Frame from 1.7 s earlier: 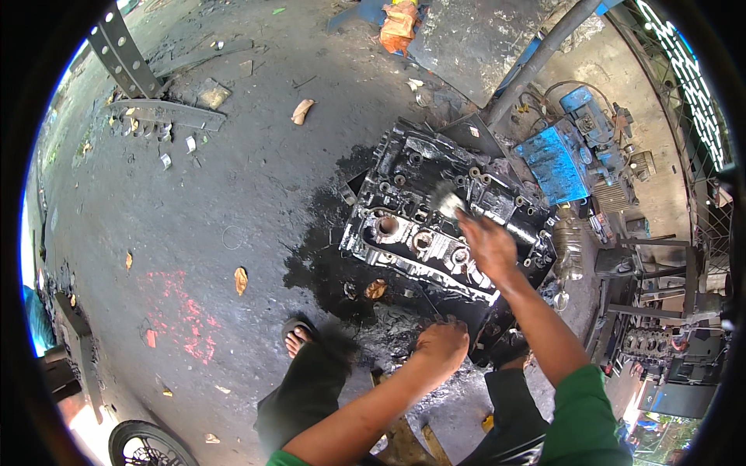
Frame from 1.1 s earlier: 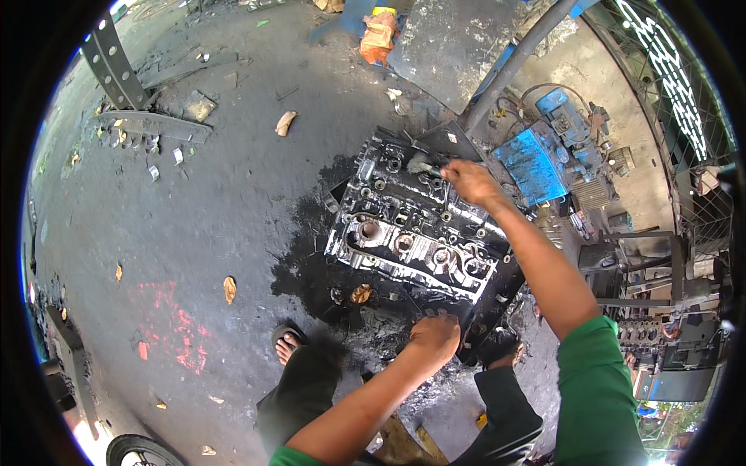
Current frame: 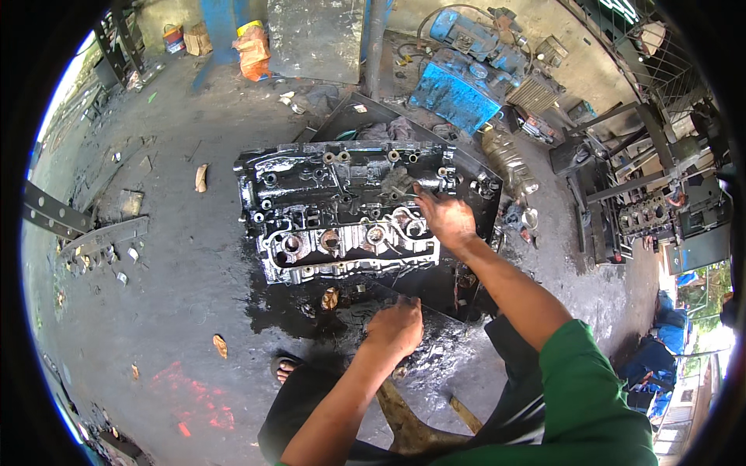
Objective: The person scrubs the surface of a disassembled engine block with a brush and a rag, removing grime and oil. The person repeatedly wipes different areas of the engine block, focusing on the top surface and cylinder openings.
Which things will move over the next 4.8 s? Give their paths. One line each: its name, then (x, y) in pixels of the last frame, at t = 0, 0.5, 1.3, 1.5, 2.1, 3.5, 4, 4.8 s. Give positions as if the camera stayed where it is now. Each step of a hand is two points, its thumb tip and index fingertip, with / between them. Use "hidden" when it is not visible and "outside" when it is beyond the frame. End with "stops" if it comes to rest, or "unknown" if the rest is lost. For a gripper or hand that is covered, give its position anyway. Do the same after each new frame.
oily paintbrush: (403, 184) (390, 170) (380, 166) (382, 201) (360, 182) (408, 182) (415, 192) (410, 204)
left hand: (419, 325)/(409, 302) (397, 320)/(397, 304) (404, 323)/(395, 304) (406, 319)/(402, 303) (412, 318)/(406, 298) (407, 326)/(404, 303) (409, 330)/(406, 309) (402, 327)/(396, 304)
right hand: (411, 198)/(408, 181) (405, 201)/(408, 189) (394, 191)/(397, 178) (390, 219)/(393, 207) (382, 209)/(365, 190) (426, 202)/(430, 198) (418, 217)/(417, 210) (419, 212)/(418, 208)

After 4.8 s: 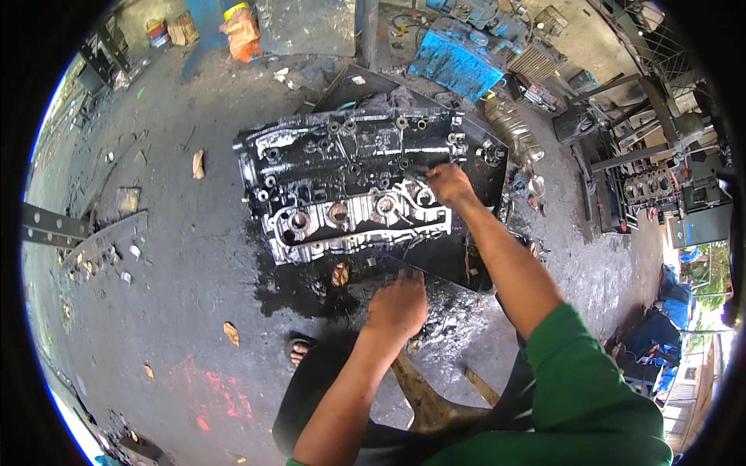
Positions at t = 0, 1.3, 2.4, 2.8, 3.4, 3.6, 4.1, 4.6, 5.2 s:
oily paintbrush: (420, 172) (442, 158) (423, 172) (468, 222) (436, 247) (426, 255) (366, 181) (381, 183) (375, 181)
left hand: (420, 300)/(412, 276) (410, 296)/(410, 275) (426, 297)/(419, 270) (416, 292)/(411, 267) (417, 289)/(414, 268) (413, 291)/(409, 273) (409, 286)/(406, 270) (409, 287)/(407, 272) (412, 294)/(412, 278)
right hand: (429, 180)/(428, 177) (458, 166)/(459, 163) (433, 171)/(430, 172) (486, 229)/(481, 230) (427, 269)/(427, 267) (448, 261)/(445, 255) (377, 184)/(376, 174) (388, 189)/(390, 181) (391, 191)/(394, 180)

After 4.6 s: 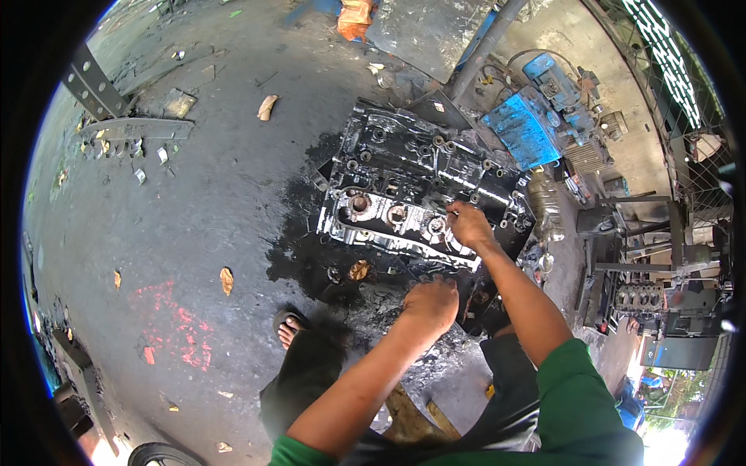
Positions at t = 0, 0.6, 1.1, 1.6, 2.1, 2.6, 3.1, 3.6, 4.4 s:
oily paintbrush: (441, 205) (437, 201) (466, 194) (473, 170) (464, 166) (480, 150) (506, 167) (506, 172) (508, 176)
left hand: (444, 300)/(443, 288) (441, 308)/(443, 295) (441, 305)/(442, 290) (441, 318)/(439, 295) (445, 316)/(445, 292) (441, 315)/(438, 291) stops
right hand: (446, 212)/(447, 206) (448, 215)/(452, 207) (480, 196)/(475, 194) (473, 193)/(476, 182) (463, 183)/(462, 175) (488, 155)/(482, 157) (510, 175)/(510, 179) (516, 193)/(509, 177) (512, 182)/(507, 184)

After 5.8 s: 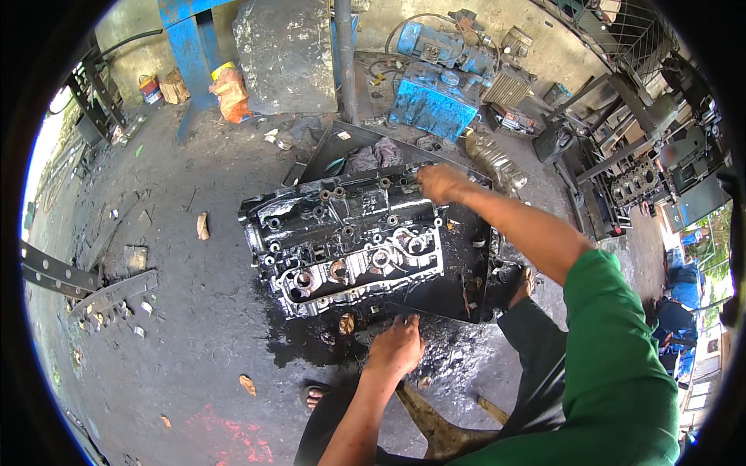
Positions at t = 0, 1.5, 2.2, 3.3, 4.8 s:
oily paintbrush: (413, 177) (425, 168) (426, 172) (432, 159) (446, 217)
left hand: (418, 338)/(410, 317) (425, 341)/(421, 320) (436, 347)/(427, 326) (432, 344)/(428, 320) (441, 339)/(434, 320)
right hand: (431, 188)/(428, 183) (432, 190)/(428, 183) (420, 193)/(420, 182) (434, 185)/(440, 160) (454, 243)/(454, 219)

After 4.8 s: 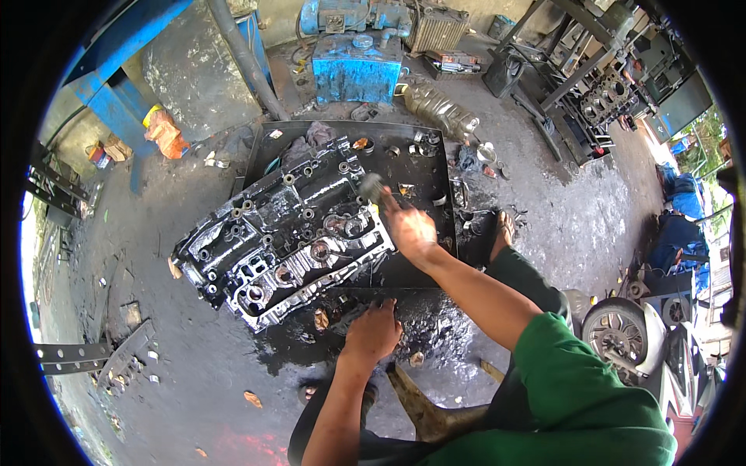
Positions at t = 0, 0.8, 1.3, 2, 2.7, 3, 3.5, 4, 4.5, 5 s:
oily paintbrush: (375, 190) (368, 196) (384, 229) (365, 207) (367, 210) (366, 205) (362, 208) (429, 269) (394, 257) (355, 212)
left hand: (396, 322)/(387, 303) (391, 323)/(384, 299) (387, 324)/(382, 303) (372, 324)/(362, 303) (387, 311)/(378, 291) (387, 310)/(381, 293) (378, 310)/(373, 294) (368, 267)/(363, 256) (369, 295)/(360, 281) (333, 326)/(321, 309)
right hand: (391, 215)/(386, 189) (377, 239)/(377, 209) (389, 245)/(395, 235) (376, 209)/(375, 211) (376, 218)/(378, 209) (376, 216)/(373, 214) (372, 210)/(372, 209) (433, 271)/(435, 281) (403, 262)/(404, 256) (372, 225)/(374, 223)

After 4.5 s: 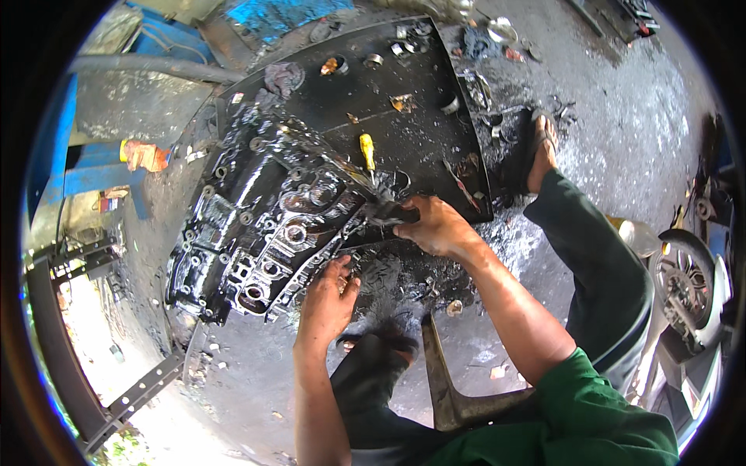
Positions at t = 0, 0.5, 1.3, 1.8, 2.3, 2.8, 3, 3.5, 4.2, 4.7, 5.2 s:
oily paintbrush: (388, 213) (317, 175) (274, 208) (266, 241) (270, 234) (293, 208) (269, 227) (294, 191) (297, 199) (432, 199) (297, 301)
left hand: (356, 282)/(346, 261) (318, 331)/(304, 311) (300, 345)/(299, 328) (298, 342)/(290, 325) (295, 345)/(293, 329) (291, 346)/(287, 332) (290, 342)/(288, 326) (291, 343)/(289, 325) (308, 331)/(306, 315) (335, 336)/(334, 322) (286, 331)/(285, 321)
right hand: (398, 221)/(404, 206) (341, 187)/(346, 179) (271, 216)/(283, 199) (265, 235)/(272, 231) (267, 237)/(272, 231) (290, 216)/(297, 193) (274, 234)/(279, 215) (300, 191)/(310, 172) (316, 201)/(314, 187) (432, 207)/(432, 203) (318, 299)/(314, 290)

